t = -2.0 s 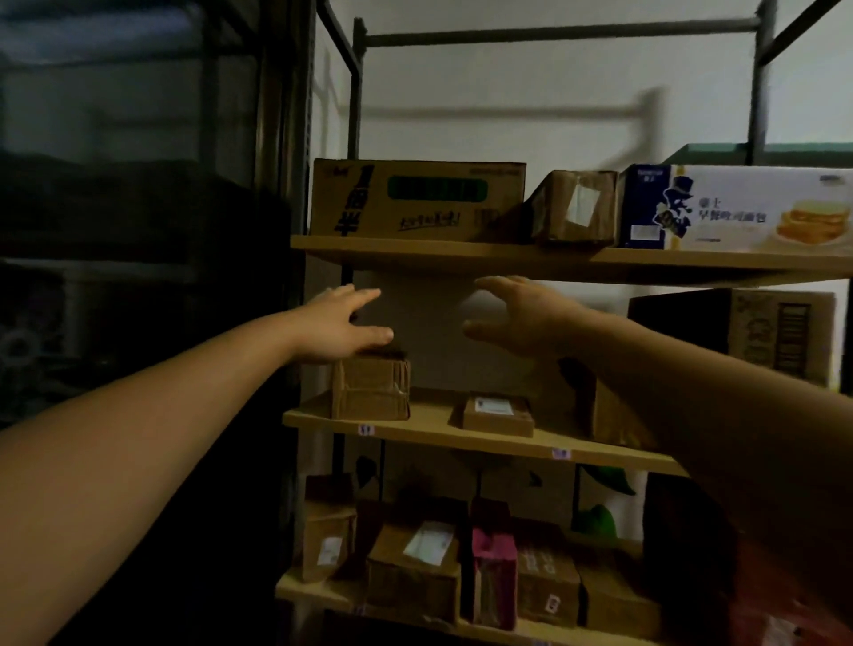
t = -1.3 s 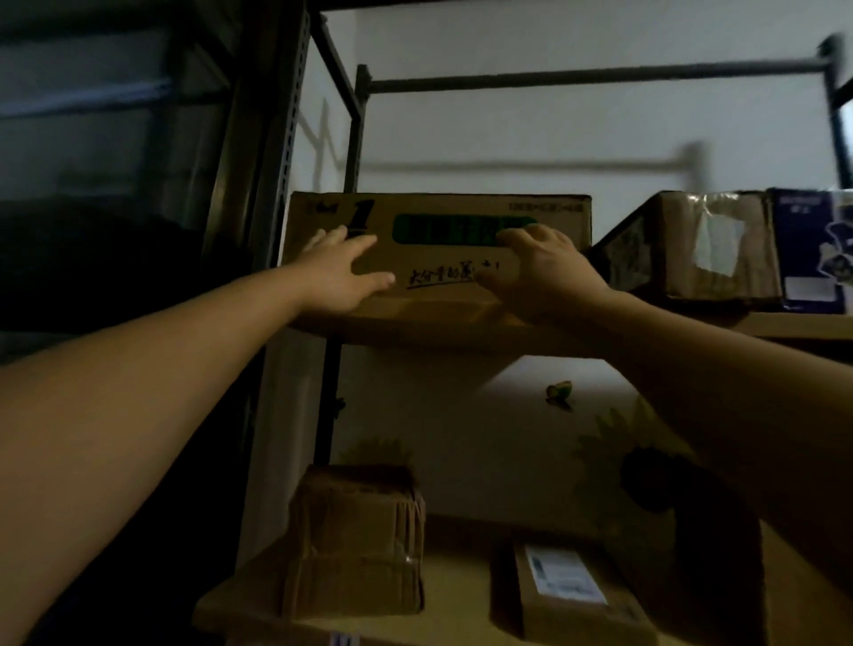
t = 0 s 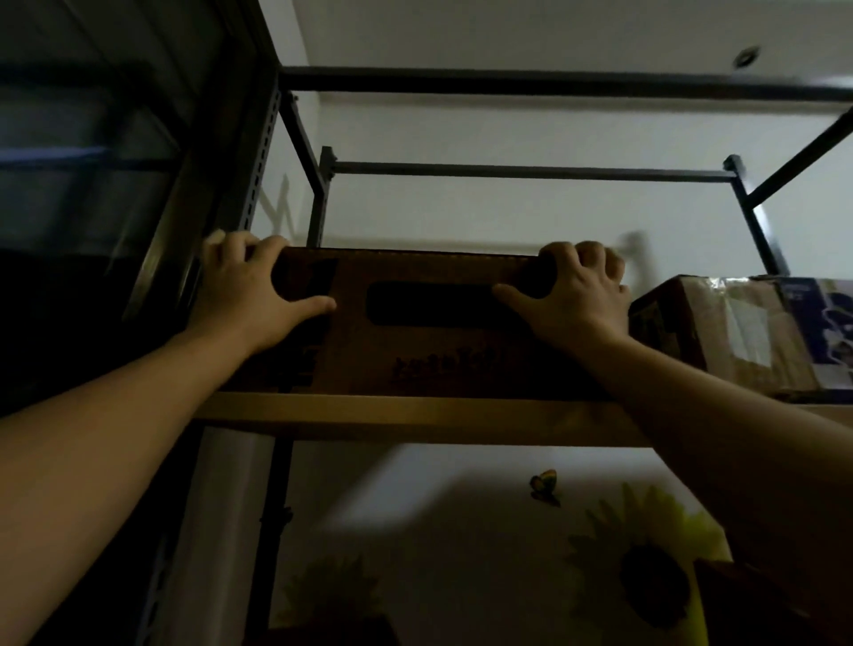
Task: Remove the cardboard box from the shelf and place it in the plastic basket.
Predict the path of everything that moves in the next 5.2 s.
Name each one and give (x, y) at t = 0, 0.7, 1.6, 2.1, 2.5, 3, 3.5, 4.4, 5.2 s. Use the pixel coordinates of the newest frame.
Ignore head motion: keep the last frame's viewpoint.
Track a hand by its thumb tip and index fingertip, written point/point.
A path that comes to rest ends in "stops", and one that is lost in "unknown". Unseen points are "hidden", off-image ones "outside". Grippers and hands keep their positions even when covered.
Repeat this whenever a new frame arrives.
wide brown noodle carton with green stripe: (420, 322) (419, 250) (413, 178) (425, 279) (421, 320) (415, 330) (442, 325) stops
small brown parcel with shipping label and stickers: (720, 333) (720, 333) (720, 333) (720, 333) (720, 333) (720, 333) (720, 333) (789, 312) (844, 319)
left hand: (330, 297)/(283, 241) (296, 250)/(229, 211) (270, 308)/(189, 245) (295, 260)/(243, 215) (312, 287)/(266, 229) (323, 327)/(281, 268) (558, 313)/(510, 243) (782, 331)/(786, 296) (819, 381)/(739, 322)
right hand: (498, 286)/(542, 250) (547, 264)/(585, 230) (567, 354)/(623, 265) (552, 256)/(580, 235) (532, 260)/(562, 244) (517, 323)/(547, 275) (689, 288)/(705, 234) (817, 362)/(808, 306) outside

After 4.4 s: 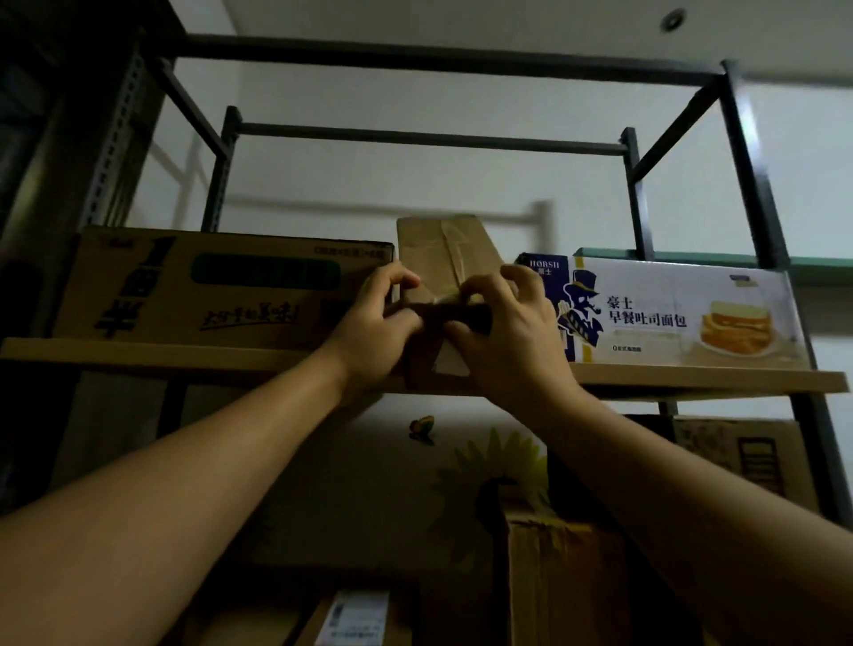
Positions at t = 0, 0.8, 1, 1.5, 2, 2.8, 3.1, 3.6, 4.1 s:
small brown parcel with shipping label and stickers: (446, 286) (462, 294) (441, 300) (416, 288) (455, 395) outside outside hidden hidden
left hand: (420, 301)/(428, 274) (423, 338)/(409, 293) (429, 336)/(408, 315) (410, 380)/(383, 324) (398, 448)/(410, 375) (475, 621)/(367, 453) unknown
right hand: (444, 325)/(460, 282) (439, 356)/(500, 293) (480, 333)/(494, 305) (454, 397)/(461, 327) (512, 339)/(565, 282) outside unknown

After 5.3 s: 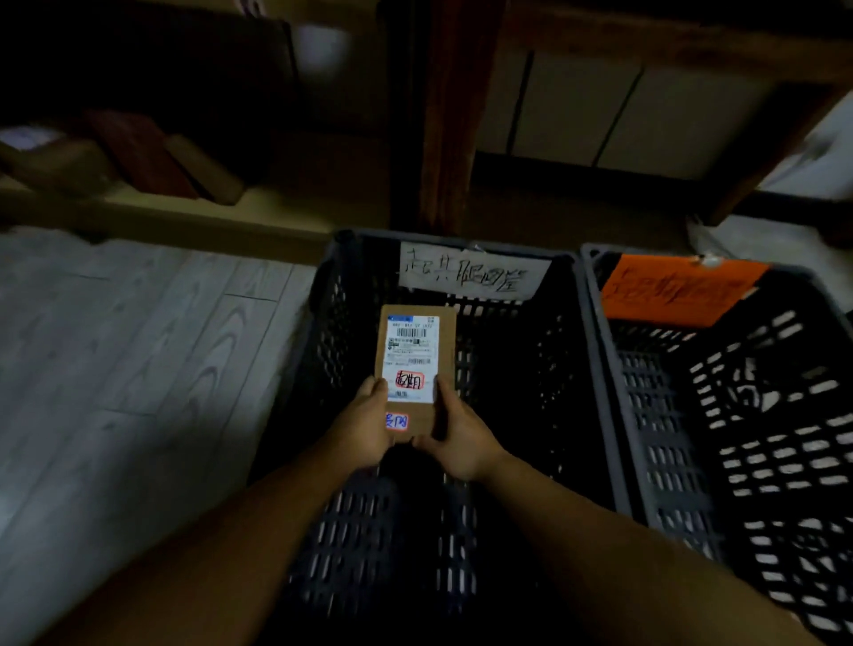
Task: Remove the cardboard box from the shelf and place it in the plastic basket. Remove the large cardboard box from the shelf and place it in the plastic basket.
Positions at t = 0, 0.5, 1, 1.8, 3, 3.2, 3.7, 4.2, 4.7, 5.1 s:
small brown parcel with shipping label and stickers: (414, 370) (400, 367) (390, 355) (390, 355) hidden hidden hidden hidden hidden hidden
left hand: (393, 429)/(385, 373) (372, 415)/(372, 372) (369, 359)/(344, 280) unknown
right hand: (412, 442)/(438, 371) (392, 426)/(416, 374) (417, 324)/(438, 290) unknown

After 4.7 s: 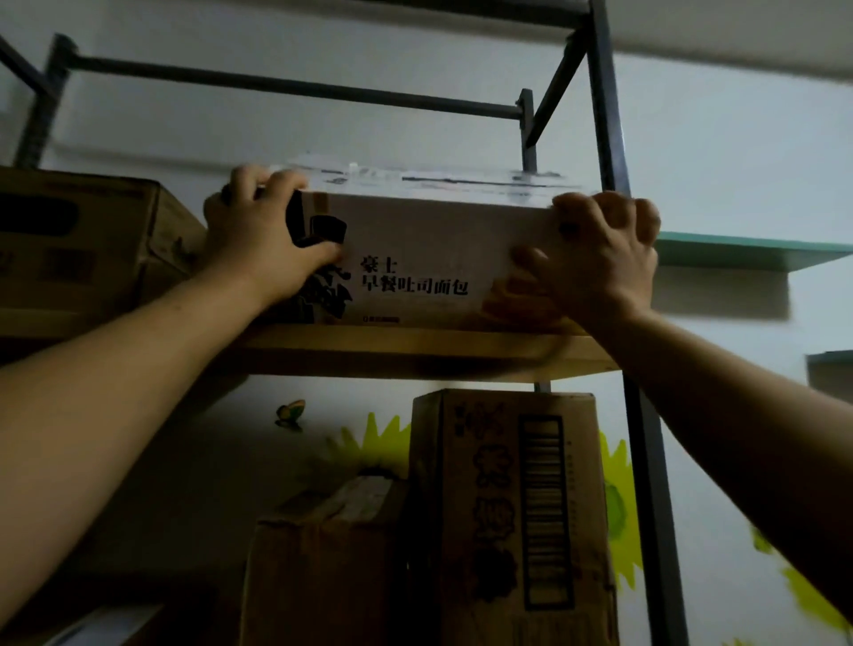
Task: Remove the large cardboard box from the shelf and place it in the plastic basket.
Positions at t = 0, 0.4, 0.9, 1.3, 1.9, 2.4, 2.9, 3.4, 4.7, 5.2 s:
white and blue toast bread box: (433, 253) (444, 182) (444, 160) (427, 227) (422, 275) stops
large brown printed carton with barcode and red-lettered tape: (509, 522) (509, 522) (509, 522) (509, 522) (509, 522) (515, 575) (544, 609) outside outside hidden
left hand: (338, 241)/(299, 181) (302, 212)/(265, 188) (291, 313)/(265, 224) (308, 236)/(284, 202) (357, 255)/(316, 199) (461, 372)/(462, 350) (490, 442)/(467, 364) (634, 572)/(606, 412) unknown
right hand: (517, 247)/(557, 198) (543, 276)/(561, 253) (562, 312)/(570, 289) (539, 236)/(551, 211) (491, 260)/(517, 214) (479, 389)/(489, 338) (502, 424)/(529, 367) (675, 536)/(677, 396) unknown

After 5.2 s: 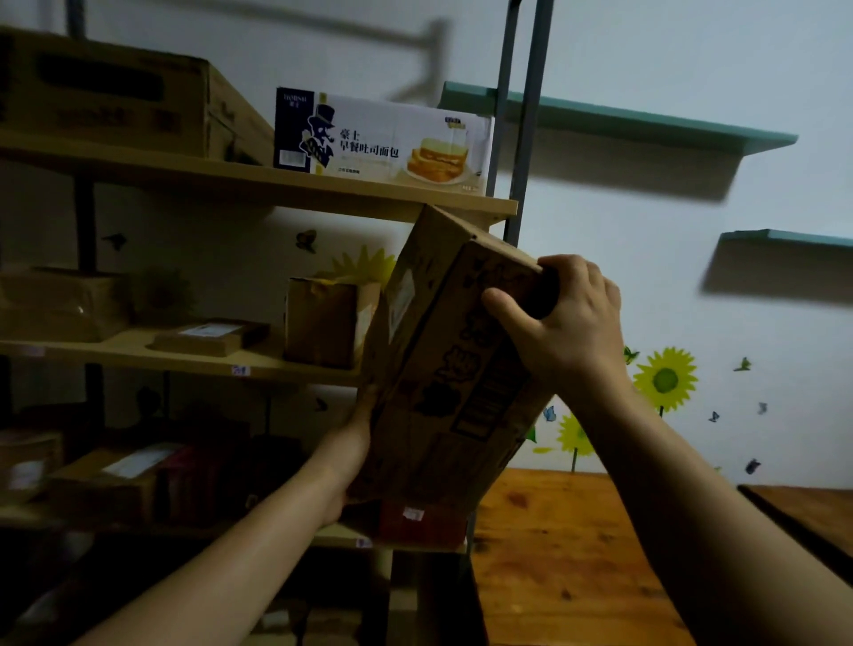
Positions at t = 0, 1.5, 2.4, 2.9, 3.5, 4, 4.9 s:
large brown printed carton with barcode and red-lettered tape: (450, 366) (440, 423) (849, 602) outside outside outside outside
left hand: (381, 386)/(392, 406) (388, 547)/(330, 475) outside outside outside outside outside
right hand: (492, 287)/(539, 259) (527, 533)/(559, 497) outside outside outside outside outside

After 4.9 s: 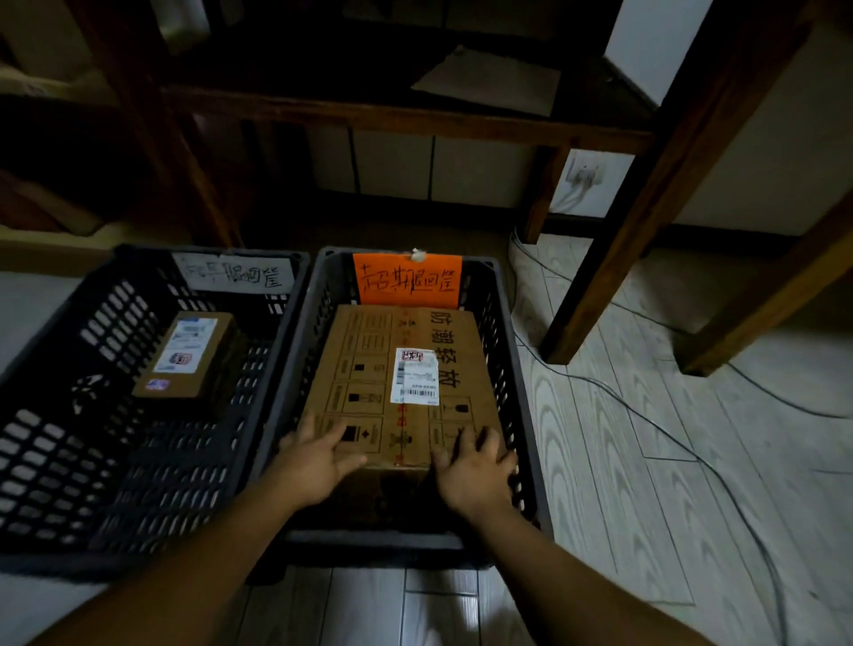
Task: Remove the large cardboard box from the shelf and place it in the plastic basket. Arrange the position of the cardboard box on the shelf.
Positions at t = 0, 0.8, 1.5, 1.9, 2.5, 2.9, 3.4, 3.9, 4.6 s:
large brown printed carton with barcode and red-lettered tape: (404, 386) (385, 369) (385, 369) (385, 369) hidden hidden hidden hidden hidden
left hand: (365, 453)/(341, 411) (360, 430)/(336, 374) unknown
right hand: (440, 444)/(470, 421) (419, 452)/(446, 429) unknown

